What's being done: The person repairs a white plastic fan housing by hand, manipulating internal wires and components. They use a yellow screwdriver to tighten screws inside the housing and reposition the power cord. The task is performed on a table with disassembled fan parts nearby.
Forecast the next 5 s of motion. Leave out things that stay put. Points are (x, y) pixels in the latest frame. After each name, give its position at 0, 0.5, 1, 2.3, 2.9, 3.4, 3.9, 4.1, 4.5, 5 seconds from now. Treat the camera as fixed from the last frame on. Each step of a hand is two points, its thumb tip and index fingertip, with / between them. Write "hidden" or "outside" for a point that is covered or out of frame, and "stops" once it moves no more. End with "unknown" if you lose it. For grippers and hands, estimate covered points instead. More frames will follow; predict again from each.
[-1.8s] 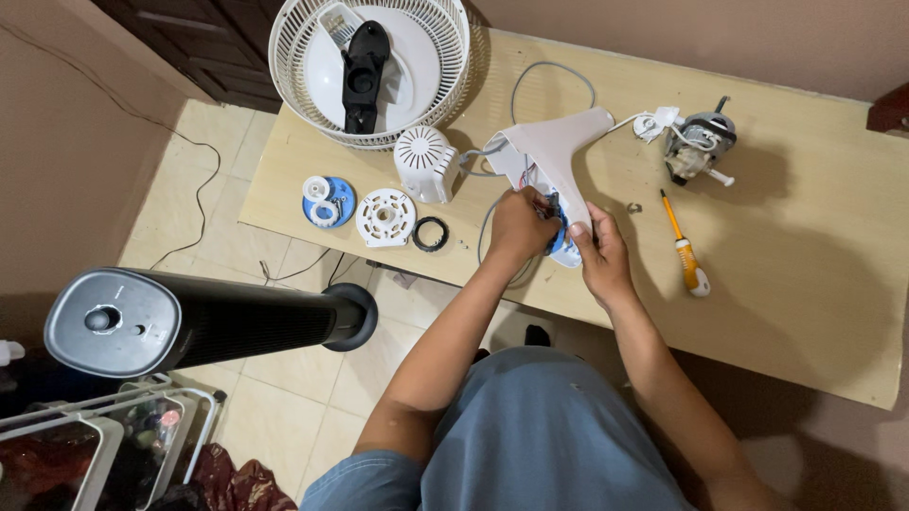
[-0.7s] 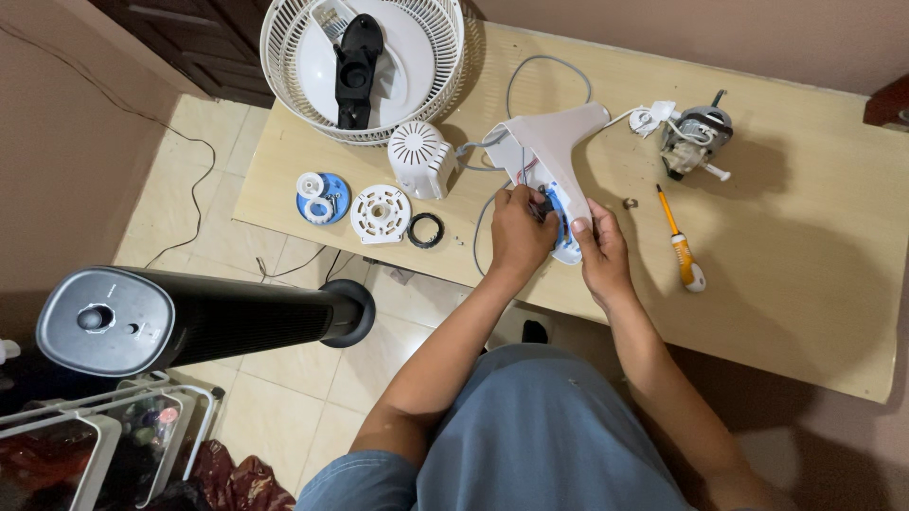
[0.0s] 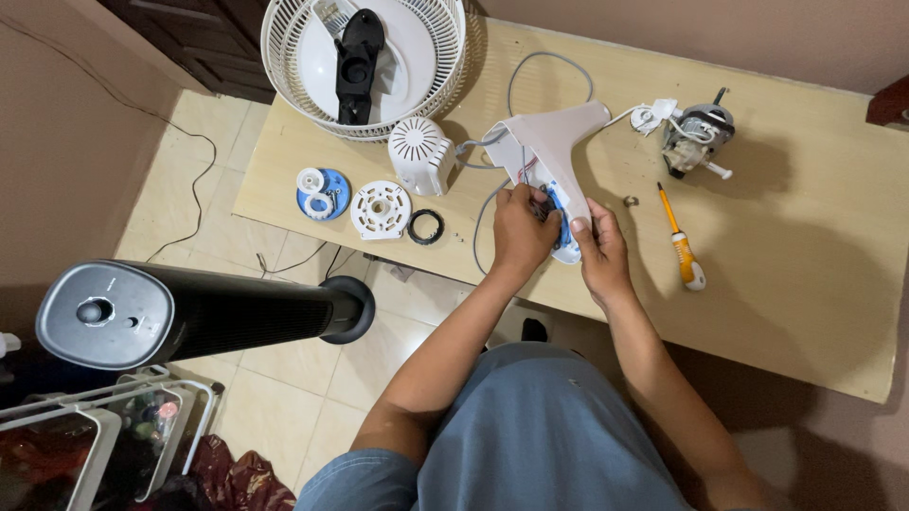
white plastic fan housing: (550, 152) (547, 153) (551, 155) (532, 160) (542, 159) (540, 158) (551, 160) stops
blue and black switch assembly: (551, 212) (547, 222) (535, 219) (529, 216) (545, 215) (547, 216) (555, 212) (558, 210) (564, 210) (566, 214)
left hand: (555, 215)/(539, 199) (539, 220)/(534, 200) (520, 218)/(531, 200) (532, 219)/(518, 210) (545, 218)/(533, 203) (550, 220)/(539, 203) (549, 225)/(526, 202) (553, 238)/(536, 207) (566, 235)/(539, 199) (571, 240)/(563, 210)
right hand: (577, 222)/(581, 200) (577, 223)/(580, 202) (582, 222)/(584, 200) (549, 236)/(551, 214) (571, 234)/(564, 216) (569, 231)/(565, 213) (593, 224)/(584, 205) (598, 224)/(588, 203) (601, 227)/(591, 205) (602, 228)/(594, 209)

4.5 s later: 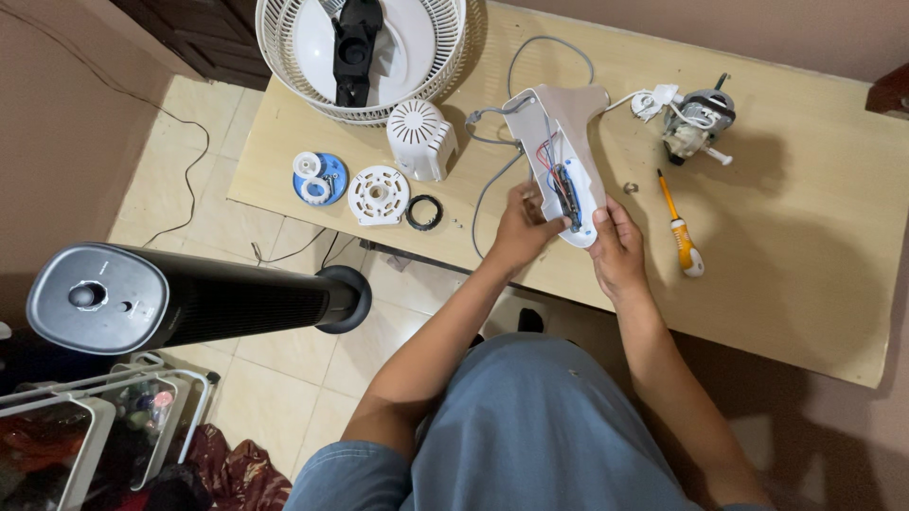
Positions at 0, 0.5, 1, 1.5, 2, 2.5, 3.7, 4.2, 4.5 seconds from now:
left hand: (566, 221)/(540, 184) (571, 227)/(564, 196) (577, 226)/(568, 195) (574, 226)/(565, 195) (551, 207)/(553, 197) (552, 205)/(556, 193) (555, 179)/(563, 185) (546, 184)/(555, 189) (542, 168)/(553, 188)
right hand: (603, 213)/(593, 191) (603, 215)/(595, 195) (584, 223)/(595, 190) (587, 229)/(595, 209) (577, 235)/(590, 210) (587, 221)/(586, 212) (601, 234)/(596, 212) (592, 236)/(595, 216) (588, 232)/(593, 220)

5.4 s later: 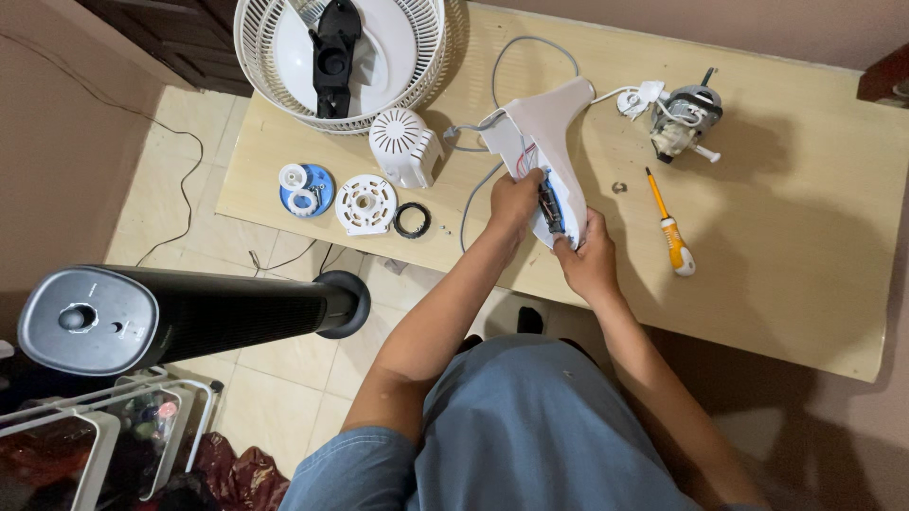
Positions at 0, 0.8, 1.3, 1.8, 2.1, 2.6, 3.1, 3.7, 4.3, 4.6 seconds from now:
white plastic fan housing: (540, 145) (565, 140) (545, 145) (582, 150) (601, 150) (609, 161) (602, 156) (575, 150) (584, 153) (603, 156)
blue and black switch assembly: (550, 204) (568, 184) (553, 195) (585, 201) (597, 206) (588, 219) (582, 213) (569, 208) (572, 206) (579, 199)
gray power cord: (469, 202) (469, 202) (469, 202) (484, 184) (485, 174) (486, 170) (492, 165) stops
left hand: (540, 173)/(539, 176) (566, 182)/(565, 159) (546, 195)/(550, 170) (580, 199)/(580, 170) (597, 204)/(594, 160) (592, 213)/(585, 156) (584, 206)/(580, 156) (568, 196)/(574, 165) (573, 202)/(574, 154) (581, 207)/(577, 160)
right hand: (558, 235)/(575, 211) (580, 217)/(591, 193) (634, 138)/(628, 134) (663, 99)/(665, 92) (617, 160)/(605, 141) (584, 160)/(598, 146) (582, 165)/(591, 155) (557, 162)/(563, 150) (580, 210)/(625, 153) (582, 235)/(615, 199)

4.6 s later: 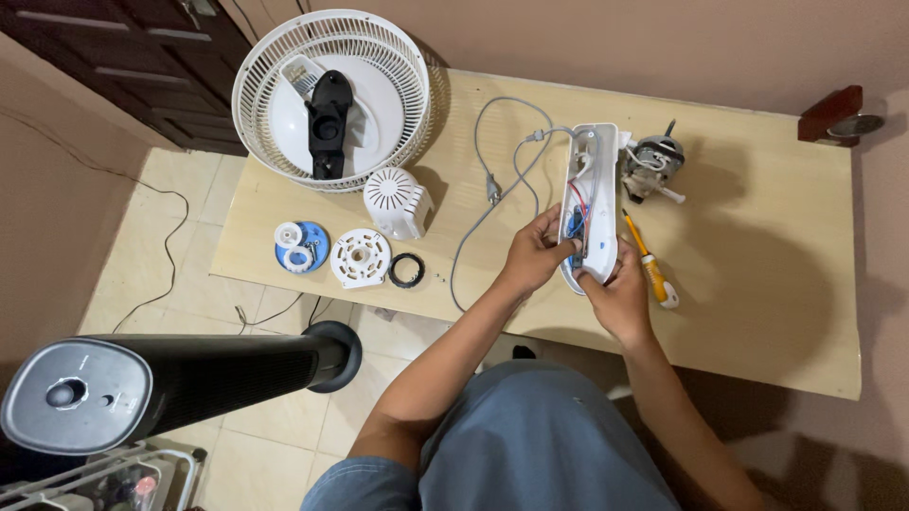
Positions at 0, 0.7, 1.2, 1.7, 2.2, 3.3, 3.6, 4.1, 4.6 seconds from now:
left hand: (576, 245)/(569, 203) (573, 255)/(570, 214) (571, 256)/(567, 217) (567, 256)/(567, 219) (566, 256)/(565, 221) (535, 260)/(524, 228) (442, 278)/(446, 262) (442, 276)/(443, 275) (499, 262)/(500, 253)
right hand: (579, 272)/(607, 237) (575, 275)/(601, 243) (569, 275)/(596, 246) (567, 278)/(591, 249) (567, 280)/(591, 249) (590, 277)/(600, 250) (585, 276)/(594, 249) (580, 273)/(588, 255) (572, 277)/(579, 254)

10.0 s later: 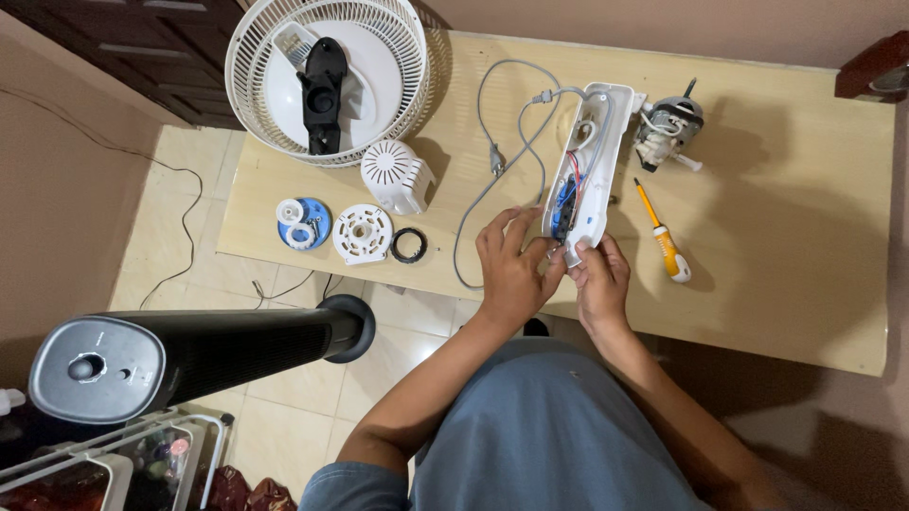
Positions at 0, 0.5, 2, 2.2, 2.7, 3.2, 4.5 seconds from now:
yellow screwdriver: (662, 236) (662, 236) (660, 236) (662, 234) (722, 230) (620, 259) (580, 262)
left hand: (557, 254)/(551, 243) (557, 253)/(552, 242) (571, 225)/(580, 201) (568, 225)/(577, 202) (563, 224)/(570, 207) (567, 223)/(576, 202) (574, 211)/(582, 196)
right hand: (583, 242)/(580, 227) (584, 244)/(580, 230) (653, 246)/(682, 232) (662, 260)/(688, 241) (744, 253)/(772, 248) (662, 262)/(694, 221) (625, 265)/(641, 222)

